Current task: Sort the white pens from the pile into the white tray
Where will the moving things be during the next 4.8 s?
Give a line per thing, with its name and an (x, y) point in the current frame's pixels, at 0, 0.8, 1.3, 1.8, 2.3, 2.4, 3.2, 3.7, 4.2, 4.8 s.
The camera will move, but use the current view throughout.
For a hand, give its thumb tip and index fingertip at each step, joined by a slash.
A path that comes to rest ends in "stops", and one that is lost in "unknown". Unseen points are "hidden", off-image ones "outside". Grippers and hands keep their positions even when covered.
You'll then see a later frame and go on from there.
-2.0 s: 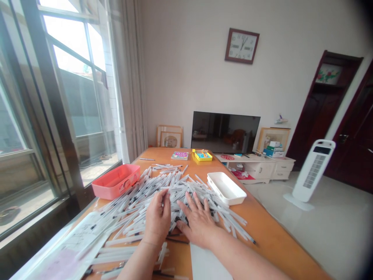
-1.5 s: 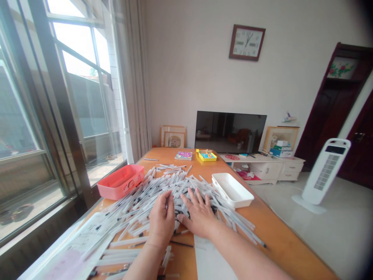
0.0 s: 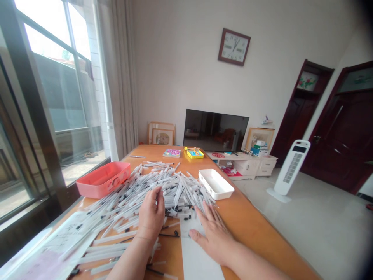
pile of white pens: (162, 194) (154, 197) (161, 197) (156, 193) stops
left hand: (163, 194)/(163, 188) (160, 191)/(159, 187) (149, 188)/(148, 185) (154, 192)/(154, 187) (154, 188)/(153, 185) (152, 186)/(151, 184) (141, 183)/(142, 181) (141, 184)/(141, 182) (154, 190)/(153, 187) (161, 192)/(161, 187)
right hand: (193, 233)/(197, 207) (182, 220)/(182, 203) (148, 274)/(137, 255) (160, 229)/(151, 222) (162, 248)/(157, 251) (148, 275)/(145, 275) outside (149, 235)/(150, 235) (180, 214)/(178, 217) (157, 248)/(157, 250)

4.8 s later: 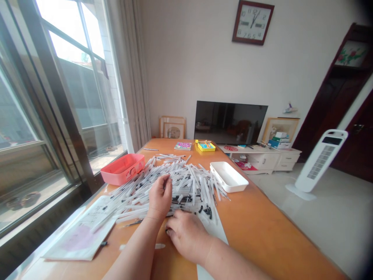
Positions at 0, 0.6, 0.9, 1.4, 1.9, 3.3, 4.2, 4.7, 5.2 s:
white pen: hidden (188, 183) (192, 187) (196, 190) (197, 190) stops
left hand: (172, 181)/(172, 177) (189, 188)/(189, 185) (192, 193)/(193, 190) (194, 195)/(196, 192) (195, 195)/(197, 193) (196, 196)/(198, 195) stops
right hand: (169, 231)/(170, 233) (208, 185)/(205, 184) (209, 185)/(206, 183) (206, 185)/(204, 184) (205, 186)/(202, 185) (206, 184)/(204, 191) stops

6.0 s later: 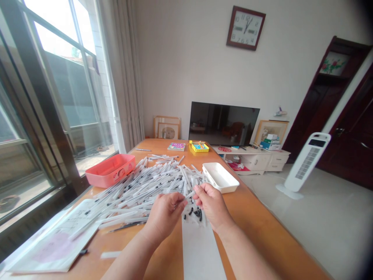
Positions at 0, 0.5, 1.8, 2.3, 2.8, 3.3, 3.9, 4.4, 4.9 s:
white pen: (189, 196) (189, 197) (191, 194) (192, 192) (192, 191) (187, 190) (184, 190) (172, 195) (170, 198)
left hand: (187, 202)/(185, 208) (185, 201)/(184, 210) (168, 215)/(172, 216) (180, 199)/(176, 202) (177, 194)/(178, 191) (171, 193)/(169, 190) (171, 190)/(170, 190) (164, 182)/(170, 189) (161, 183)/(165, 193)
right hand: (197, 186)/(197, 195) (200, 184)/(198, 192) (207, 181)/(208, 188) (212, 179)/(211, 187) (213, 178)/(212, 185) (208, 179)/(207, 184) (199, 185)/(200, 190) (183, 200)/(179, 202) (178, 204)/(176, 209)

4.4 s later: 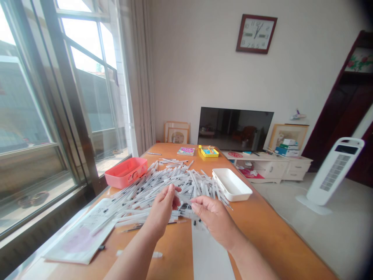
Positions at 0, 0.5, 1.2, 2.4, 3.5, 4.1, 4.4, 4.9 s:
white plastic tray: (231, 184) (231, 184) (231, 184) (231, 184) (235, 193) (234, 191) (233, 192) (239, 195)
white pen: (183, 199) (182, 201) (183, 201) (224, 193) (236, 198) stops
left hand: (175, 185)/(181, 193) (173, 186)/(177, 196) (175, 186)/(179, 197) (170, 185)/(173, 195) (174, 186)/(173, 189) (169, 184)/(168, 187) stops
right hand: (194, 204)/(190, 206) (189, 208)/(187, 213) (190, 205)/(188, 210) (234, 204)/(232, 206) (243, 193)/(241, 195) (240, 200)/(239, 199) (237, 194)/(236, 192) (215, 201)/(213, 204)

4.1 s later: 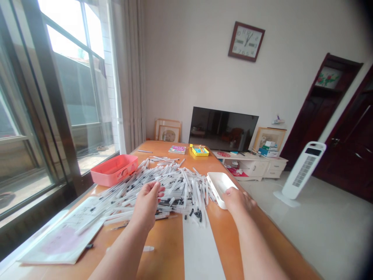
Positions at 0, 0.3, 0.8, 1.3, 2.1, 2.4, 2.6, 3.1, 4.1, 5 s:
white pen barrel: hidden hidden hidden hidden hidden (182, 195) (178, 191) (167, 191) (154, 189) (154, 189)
left hand: (162, 181)/(161, 184) (162, 181)/(160, 184) (162, 180)/(160, 183) (163, 181)/(160, 184) (167, 184)/(164, 187) (175, 188)/(174, 186) (179, 189)/(179, 186) (170, 184)/(170, 186) (158, 182)/(157, 184) (158, 182)/(156, 184)
right hand: (227, 195)/(226, 194) (225, 189)/(224, 188) (205, 197)/(203, 199) (186, 202)/(192, 207) (190, 202)/(192, 208) (187, 201)/(189, 208) (186, 204)/(187, 211) (205, 199)/(203, 201) (181, 217)/(177, 217) (183, 218)/(183, 221)

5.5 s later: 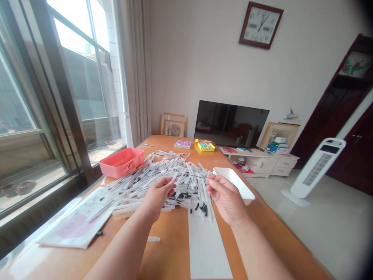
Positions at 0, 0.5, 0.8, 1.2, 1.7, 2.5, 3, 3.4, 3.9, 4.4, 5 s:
white pen barrel: (173, 180) (183, 188) (186, 191) (190, 197) (190, 194) (186, 192) (187, 192) (192, 195) (192, 196) stops
thin black pen refill: (199, 177) (205, 180) (205, 183) (201, 190) hidden hidden hidden hidden hidden hidden hidden
left hand: (177, 181)/(176, 181) (186, 191)/(186, 192) (188, 195)/(188, 197) (191, 200)/(192, 202) (190, 198)/(191, 202) (187, 195)/(187, 199) (188, 195)/(188, 199) (191, 200)/(192, 203) stops
right hand: (212, 181)/(209, 179) (222, 175)/(218, 177) (220, 175)/(216, 180) (211, 179)/(209, 178) (197, 189)/(195, 194) (190, 211)/(195, 211) (199, 202)/(200, 201) (203, 193)/(203, 190) (201, 194)/(201, 191) stops

